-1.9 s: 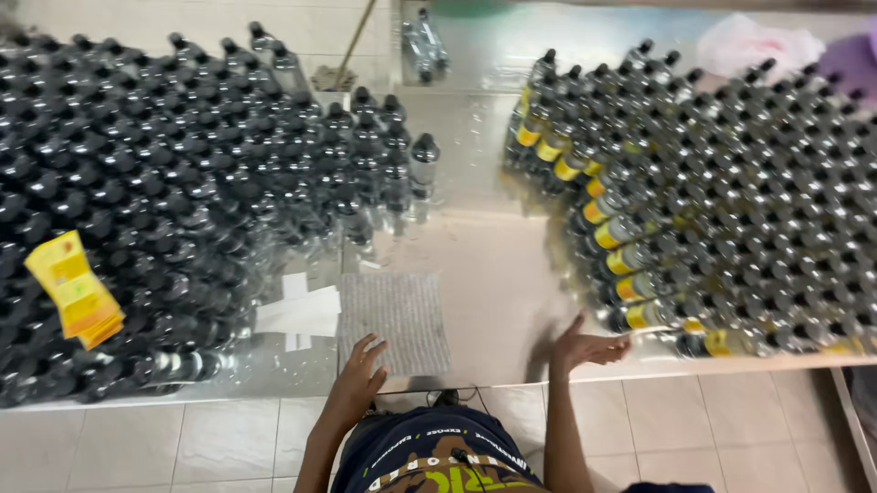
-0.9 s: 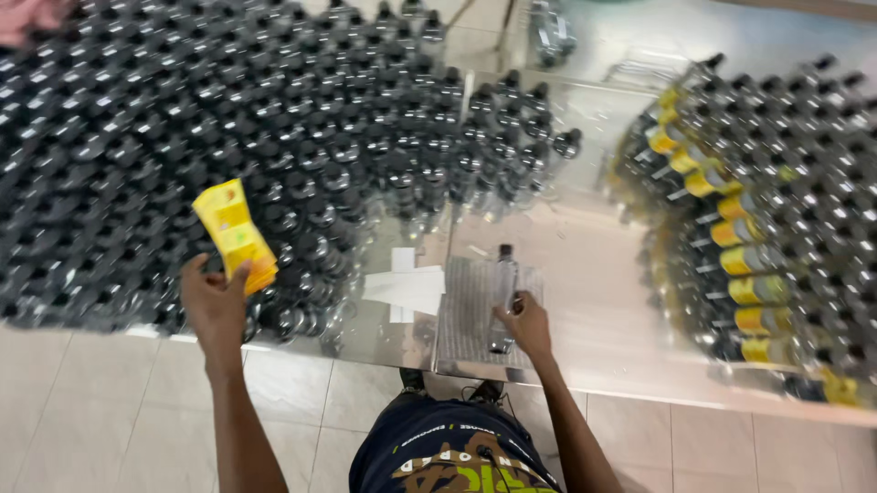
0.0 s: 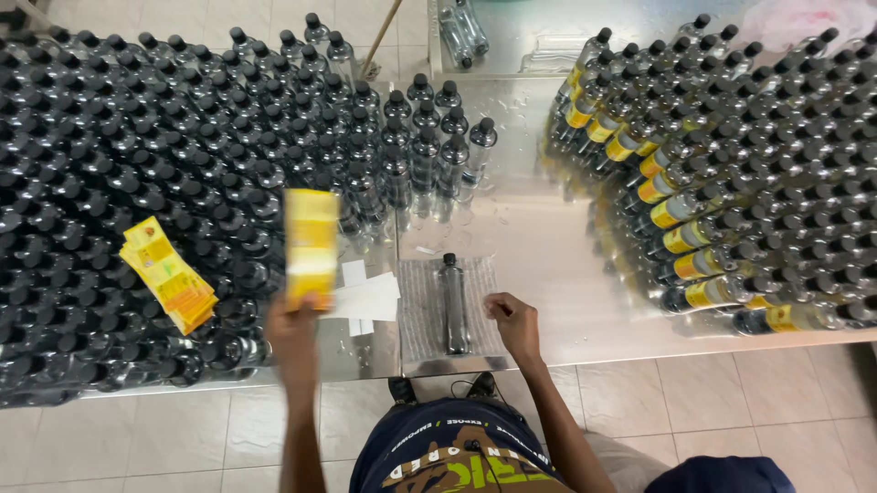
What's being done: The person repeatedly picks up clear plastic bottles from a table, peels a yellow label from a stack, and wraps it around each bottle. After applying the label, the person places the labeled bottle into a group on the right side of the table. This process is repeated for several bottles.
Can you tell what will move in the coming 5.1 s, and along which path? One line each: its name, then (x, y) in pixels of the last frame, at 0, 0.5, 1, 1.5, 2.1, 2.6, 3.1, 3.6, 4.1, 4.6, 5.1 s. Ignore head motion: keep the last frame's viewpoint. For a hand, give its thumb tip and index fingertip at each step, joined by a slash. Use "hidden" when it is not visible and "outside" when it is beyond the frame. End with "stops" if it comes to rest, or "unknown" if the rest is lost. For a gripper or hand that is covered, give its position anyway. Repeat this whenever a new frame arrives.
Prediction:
yellow label: (311, 249) (504, 291) (494, 292) (497, 299) (492, 308) (494, 304) (491, 296) (523, 306) (516, 304) (512, 311) (493, 296)
left hand: (312, 291)/(307, 294) (476, 325)/(479, 313) (476, 294)/(469, 278) (481, 302)/(476, 293) (480, 306)/(476, 297) (485, 298)/(486, 298) (434, 284)/(431, 281) (510, 304)/(508, 293) (503, 306)/(502, 297) (505, 309)/(502, 301) (456, 285)/(452, 280)
right hand: (489, 306)/(484, 300) (507, 312)/(509, 270) (479, 318)/(501, 280) (482, 317)/(497, 283) (482, 321)/(490, 295) (489, 318)/(490, 297) (520, 320)/(526, 292) (516, 314)/(523, 282) (506, 316)/(515, 294) (512, 312)/(512, 303) (537, 323)/(530, 320)

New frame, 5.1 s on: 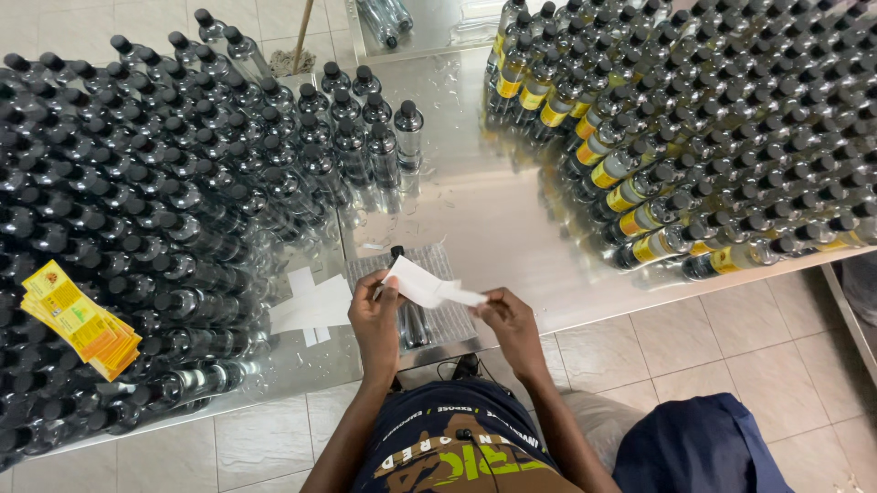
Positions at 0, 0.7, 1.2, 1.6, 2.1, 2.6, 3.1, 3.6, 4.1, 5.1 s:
yellow label: (428, 288) (444, 291) (445, 310) (437, 279) (455, 252) (395, 308) (413, 304) (411, 300) stops
white backing paper strip: (422, 285) (437, 303) (428, 299) (381, 289) (310, 310) stops
left hand: (393, 281)/(390, 275) (412, 294)/(415, 286) (431, 296)/(439, 275) (359, 286)/(360, 280) (306, 303)/(266, 311) (390, 299)/(388, 296) (398, 303)/(403, 312) (402, 298)/(397, 309) stops
right hand: (481, 305)/(475, 303) (470, 276)/(464, 274) (443, 298)/(438, 292) (471, 282)/(461, 275) (474, 273)/(466, 265) (447, 328)/(431, 326) (434, 311)/(431, 306) (417, 295)/(427, 296) stops

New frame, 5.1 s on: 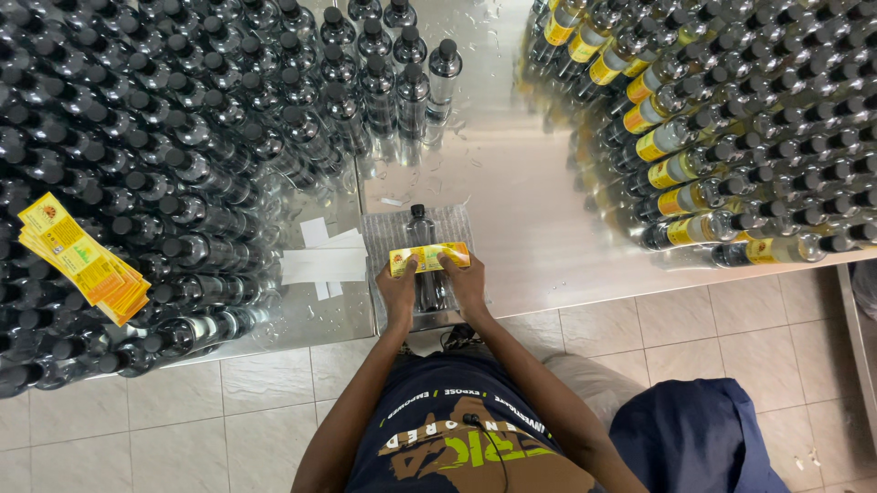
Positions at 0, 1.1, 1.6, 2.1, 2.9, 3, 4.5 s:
clear plastic bottle with black cap: (426, 256) (426, 256) (426, 256) (424, 260) (450, 325) (466, 321) (417, 269)
yellow label: (429, 257) (426, 259) (427, 260) (427, 263) (467, 303) (480, 305) (411, 263)
left hand: (421, 256)/(417, 264) (424, 255)/(415, 259) (437, 302)/(412, 276) (390, 254)/(404, 245) (440, 231)/(446, 192) (465, 231)/(466, 195) (409, 210)/(423, 204)
right hand: (434, 255)/(445, 252) (430, 257)/(441, 255) (422, 292)/(457, 268) (428, 311)/(452, 273) (505, 247)/(474, 240) (486, 226)/(456, 208) (420, 312)/(425, 290)

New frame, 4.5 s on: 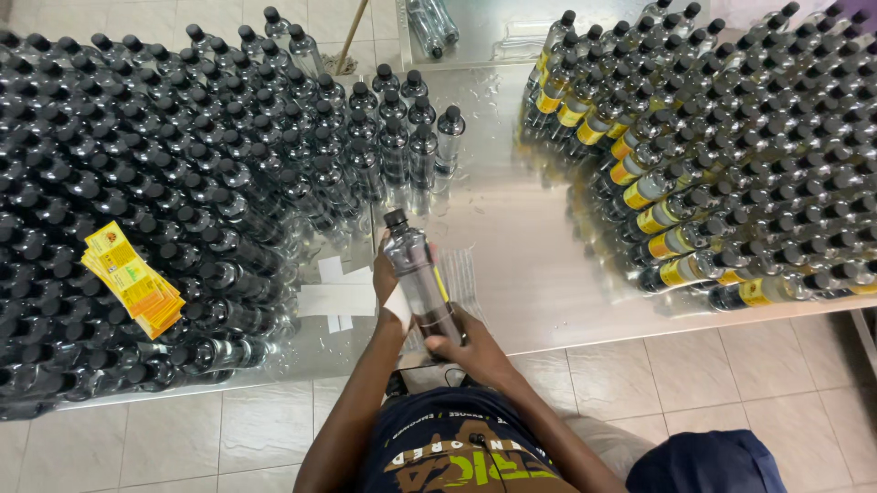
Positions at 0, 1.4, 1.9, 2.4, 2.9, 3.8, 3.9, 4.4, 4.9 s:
clear plastic bottle with black cap: (422, 283) (479, 280) (630, 290) (694, 305) (693, 290) stops
clear plastic bottle with black cap: (448, 140) (448, 140) (448, 140) (448, 140) (448, 140) (436, 276) (430, 290) (417, 301) (425, 289)
yellow label: (418, 290) (479, 282) (619, 294) (684, 307) (689, 291) stops
yellow label: (129, 274) (129, 274) (129, 274) (129, 274) (129, 274) (129, 281) (124, 279) (116, 272) (427, 288)
left hand: (417, 244)/(430, 242) (461, 276)/(451, 249) (415, 343)/(414, 322) (418, 339)/(419, 320) (296, 342)/(297, 328) (146, 302)/(105, 303) (140, 302)/(105, 303) (142, 315)/(121, 310) (436, 335)/(447, 320)
right hand: (425, 336)/(431, 320) (488, 315)/(469, 305) (601, 296)/(628, 298) (667, 303)/(700, 306) (540, 268)/(534, 251) (424, 269)/(449, 262) (415, 286)/(445, 273) (410, 283)/(437, 266) (434, 275)/(437, 253)

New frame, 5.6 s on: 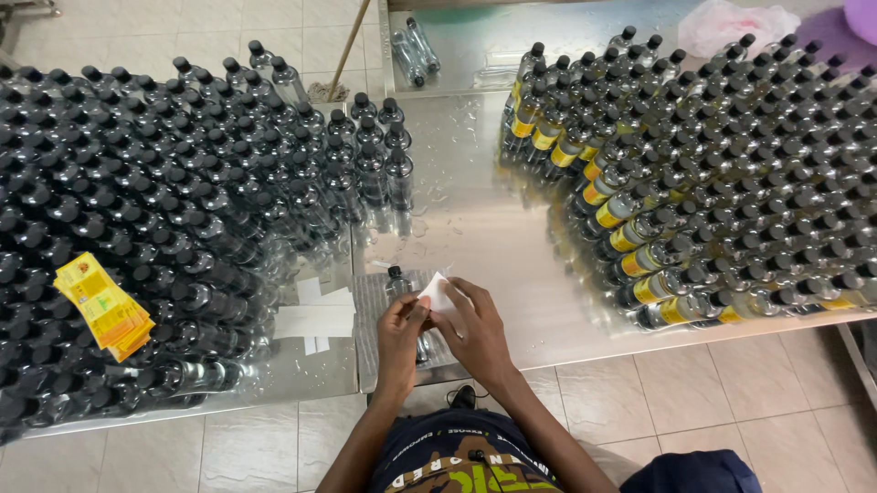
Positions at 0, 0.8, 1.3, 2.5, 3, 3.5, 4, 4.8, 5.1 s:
yellow label: (437, 293) (443, 301) (412, 293) (437, 311) (439, 316) (414, 307) (419, 308) (401, 333) (385, 307)
white backing paper strip: hidden hidden hidden hidden hidden (409, 304) (417, 310) (388, 317) (344, 312)
left hand: (425, 299)/(432, 298) (434, 301)/(437, 300) (373, 300)/(355, 289) (421, 297)/(429, 295) (435, 302)/(438, 292) (380, 291)/(375, 276) (401, 304)/(391, 280) (377, 309)/(390, 302) (322, 312)/(332, 312)
right hand: (436, 314)/(444, 284) (439, 314)/(445, 290) (456, 302)/(463, 276) (421, 314)/(430, 288) (441, 303)/(442, 295) (457, 316)/(454, 314) (435, 300)/(429, 299) (394, 315)/(391, 308) (407, 310)/(402, 307)

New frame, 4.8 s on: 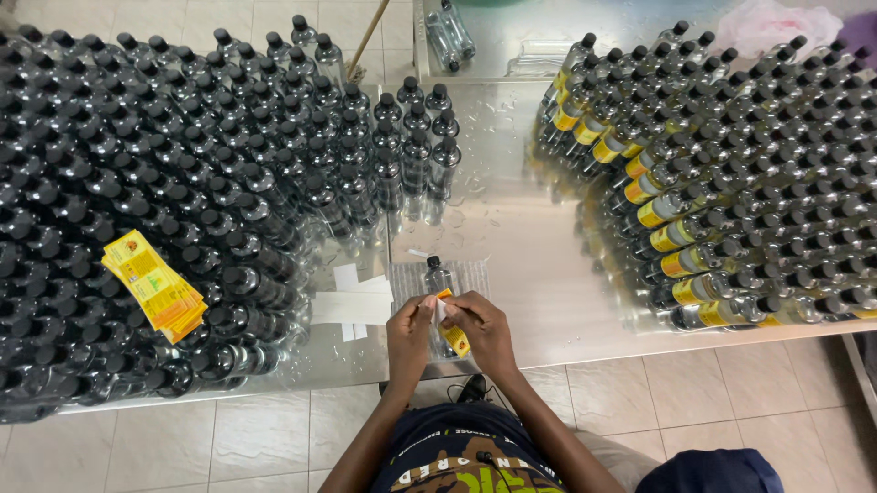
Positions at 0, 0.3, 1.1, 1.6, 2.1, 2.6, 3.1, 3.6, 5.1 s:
yellow label: (452, 326) (428, 297) (433, 282) (435, 308) (455, 300) (458, 309) (458, 310) (455, 312) (446, 310)
white backing paper strip: (438, 310) (381, 300) (354, 308) stops
left hand: (430, 300)/(440, 294) (361, 300)/(370, 300) (405, 299)/(428, 305) (434, 305)/(432, 302) (434, 297)/(437, 305) (439, 309)/(442, 316) (439, 307)/(434, 307) (436, 309)/(429, 313) (440, 307)/(426, 313)
right hand: (448, 308)/(444, 300) (457, 303)/(451, 299) (461, 305)/(448, 297) (477, 337)/(469, 335) (508, 339)/(491, 302) (467, 310)/(471, 321) (465, 312)/(472, 322) (471, 314)/(475, 327) (450, 305)/(460, 303)

